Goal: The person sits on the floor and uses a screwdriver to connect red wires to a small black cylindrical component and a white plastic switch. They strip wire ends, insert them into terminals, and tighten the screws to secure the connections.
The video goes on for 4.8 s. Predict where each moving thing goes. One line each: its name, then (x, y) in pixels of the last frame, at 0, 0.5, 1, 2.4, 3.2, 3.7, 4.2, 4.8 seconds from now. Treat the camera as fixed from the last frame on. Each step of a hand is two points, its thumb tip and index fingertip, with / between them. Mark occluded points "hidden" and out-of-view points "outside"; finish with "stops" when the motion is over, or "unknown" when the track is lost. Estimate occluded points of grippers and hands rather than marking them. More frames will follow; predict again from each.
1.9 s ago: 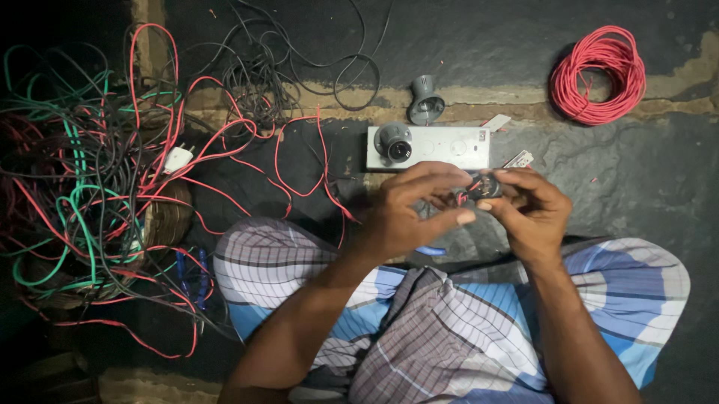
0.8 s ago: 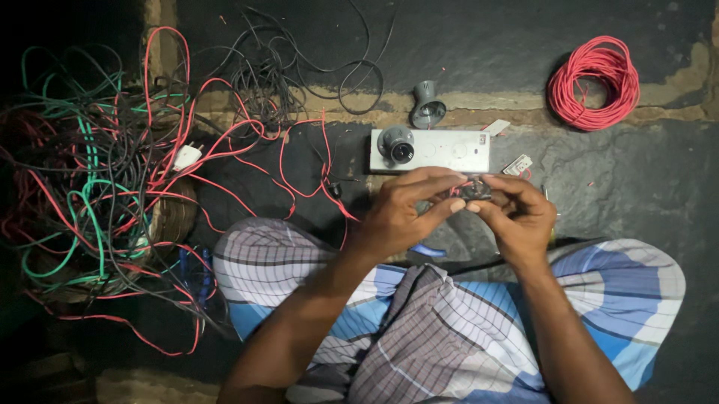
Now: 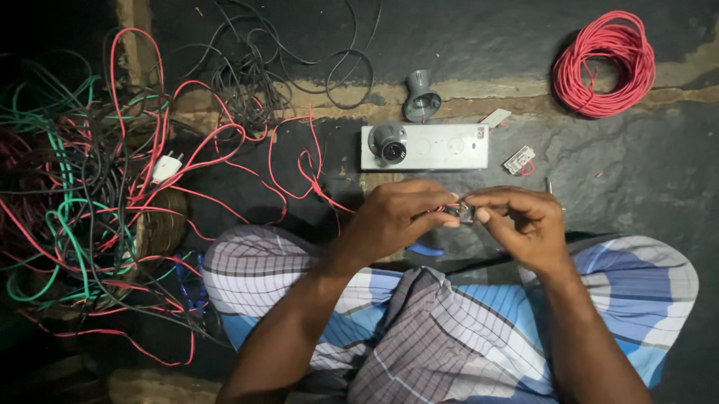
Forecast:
black bulb holder body: (462, 211) (461, 223) (459, 224) (463, 245) (430, 165) (434, 163) (444, 176) (443, 182)
yellow screwdriver: hidden hidden hidden (502, 209) (502, 209) (498, 192) (525, 136) (509, 133)
red and black twin wire: (336, 204) (335, 205) (337, 204) (338, 204) (307, 193) (309, 194) (323, 197) (325, 200)
left hand: (452, 225)/(454, 201) (452, 236)/(456, 213) (449, 236)/(454, 211) (448, 253)/(455, 234) (419, 172)/(422, 153) (429, 182)/(422, 159) (448, 192)/(444, 161) (446, 194)/(445, 170)
right hand: (481, 212)/(475, 200) (473, 218)/(473, 211) (471, 227)/(469, 211) (478, 242)/(473, 234) (542, 177)/(541, 164) (513, 185)/(512, 173) (530, 141)/(581, 99) (494, 173)/(553, 144)

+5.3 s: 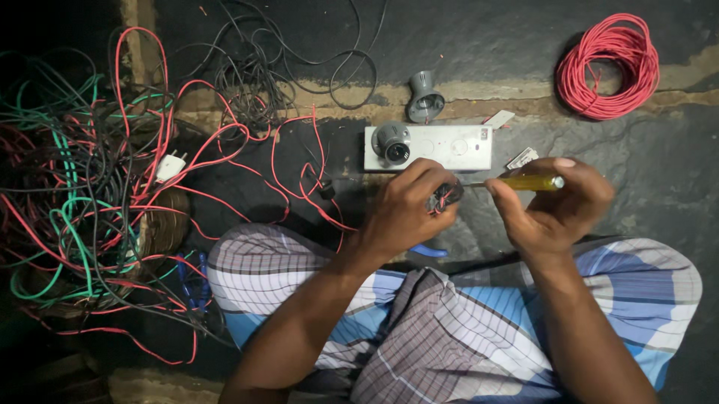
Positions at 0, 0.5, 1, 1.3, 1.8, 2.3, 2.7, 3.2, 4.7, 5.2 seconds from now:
left hand: (451, 206)/(452, 183) (448, 199)/(444, 174) (451, 197)/(447, 171) (450, 199)/(447, 173) (450, 195)/(448, 172) (450, 195)/(447, 172) (447, 192)/(445, 172) (447, 193)/(444, 171) (449, 198)/(447, 175) (450, 197)/(448, 175)
right hand: (491, 184)/(564, 166) (520, 172)/(553, 147) (521, 178)/(553, 162) (513, 182)/(554, 160) (518, 178)/(555, 159) (518, 176)/(555, 159) (527, 172)/(546, 149) (520, 173)/(537, 150) (506, 183)/(532, 151) (508, 184)/(532, 146)

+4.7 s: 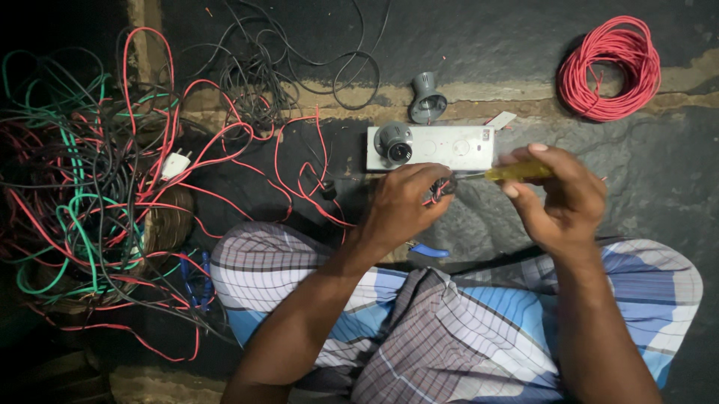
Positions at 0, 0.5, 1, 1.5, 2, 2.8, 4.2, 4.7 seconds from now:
black bulb holder body: (446, 186) (446, 186) (450, 188) (449, 183) (453, 181) (455, 184) (461, 190) (457, 184)
yellow screwdriver: (509, 172) (507, 172) (512, 170) (525, 162) (536, 164) (530, 166) stops
left hand: (450, 196)/(448, 173) (451, 195)/(448, 173) (454, 201)/(451, 178) (453, 198)/(449, 172) (455, 194)/(452, 167) (455, 199)/(456, 171) (463, 206)/(460, 180) (461, 198)/(455, 171)
right hand: (506, 180)/(531, 148) (508, 182)/(532, 144) (505, 181)/(539, 153) (518, 167)/(563, 140) (533, 169)/(579, 140) (510, 176)/(557, 141) (516, 180)/(554, 139) (504, 177)/(553, 149)

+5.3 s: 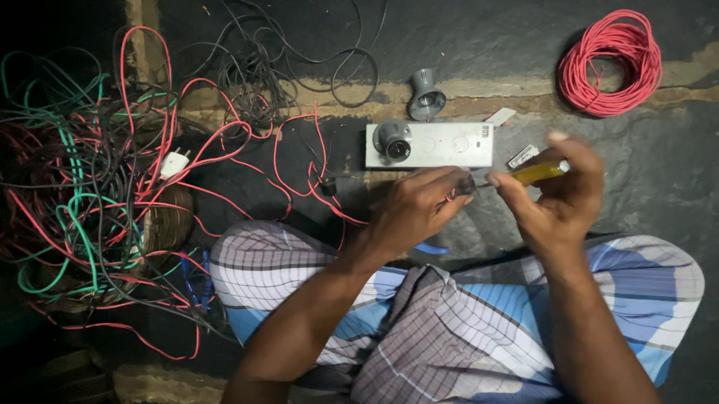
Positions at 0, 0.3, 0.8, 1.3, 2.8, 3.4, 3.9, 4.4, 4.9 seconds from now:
black bulb holder body: (464, 186) (461, 185) (460, 181) (459, 178) (478, 316) hidden hidden hidden hidden
yellow screwdriver: (526, 176) (527, 174) (534, 171) (558, 147) hidden (446, 167) stops
red and black twin wire: (343, 215) (342, 215) (343, 217) (336, 218) (328, 287) outside (478, 368) (689, 85) (561, 65)
left hand: (468, 203)/(465, 181) (464, 203)/(463, 175) (464, 196)/(459, 168) (460, 192)/(458, 161) (472, 314)/(459, 266) outside (343, 315)/(369, 222) (381, 148)/(387, 111) (423, 171)/(413, 147)
right hand: (496, 178)/(554, 147) (514, 182)/(546, 156) (507, 171)/(564, 165) (544, 144)/(576, 121) (456, 328)/(457, 311) outside outside outside outside

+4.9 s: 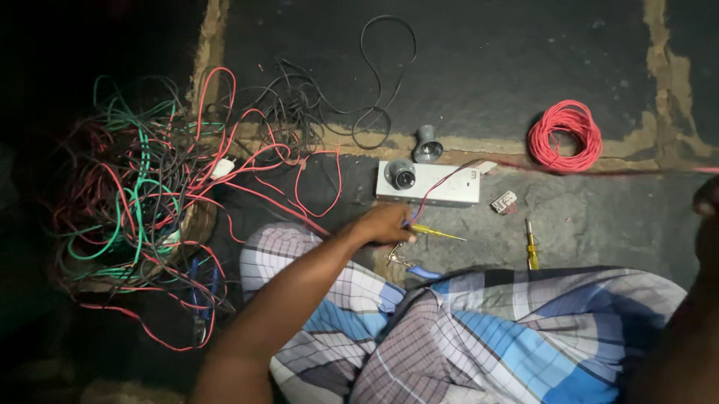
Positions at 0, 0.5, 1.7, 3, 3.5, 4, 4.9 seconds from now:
black bulb holder cap: hidden (360, 224) (484, 245) (454, 196) (460, 219) (447, 222) (453, 221)
red and black twin wire: (522, 167) (404, 214) (257, 148) (466, 122) (491, 136) (476, 145) (483, 147)
left hand: (414, 241)/(407, 221) (355, 230)/(349, 193) outside/(8, 132) (443, 238)/(446, 214) (439, 245)/(440, 212) (438, 245)/(437, 214) (426, 239)/(437, 212)
right hand: (709, 181)/(695, 199) (525, 226)/(513, 203) (469, 228)/(471, 218) (470, 211)/(460, 192) (477, 238)/(472, 213) (465, 242)/(457, 216) (464, 239)/(459, 215)

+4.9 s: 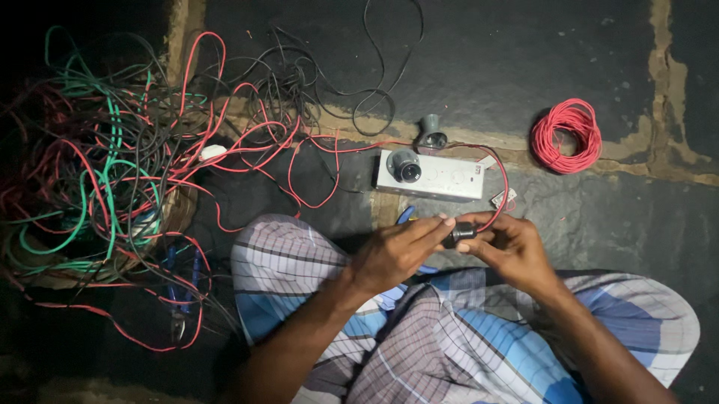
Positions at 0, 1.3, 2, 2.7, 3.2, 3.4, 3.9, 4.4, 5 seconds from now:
black bulb holder body: (449, 236) (443, 230) (440, 234) (443, 230) (451, 238) (458, 239) (436, 230) (442, 229) (413, 251)
black bulb holder cap: (464, 231) (460, 232) (458, 236) (467, 231) (466, 237) (469, 234) (463, 231) (463, 232) (432, 251)
red and black twin wire: (491, 153) (472, 165) (454, 164) (462, 166) (448, 161) (439, 161) (451, 167) (476, 164) (496, 184)
left hand: (433, 247)/(449, 222) (434, 235)/(440, 217) (439, 246)/(442, 219) (439, 243)/(443, 214) (441, 249)/(450, 223) (442, 248)/(457, 228) (420, 212)/(428, 223) (434, 244)/(440, 216) (445, 270)/(444, 246)
right hand: (466, 245)/(461, 221) (458, 248)/(460, 219) (453, 249)/(452, 226) (465, 252)/(467, 220) (467, 245)/(464, 232) (475, 232)/(462, 250) (455, 248)/(458, 224) (459, 250)/(463, 220) (474, 270)/(469, 246)

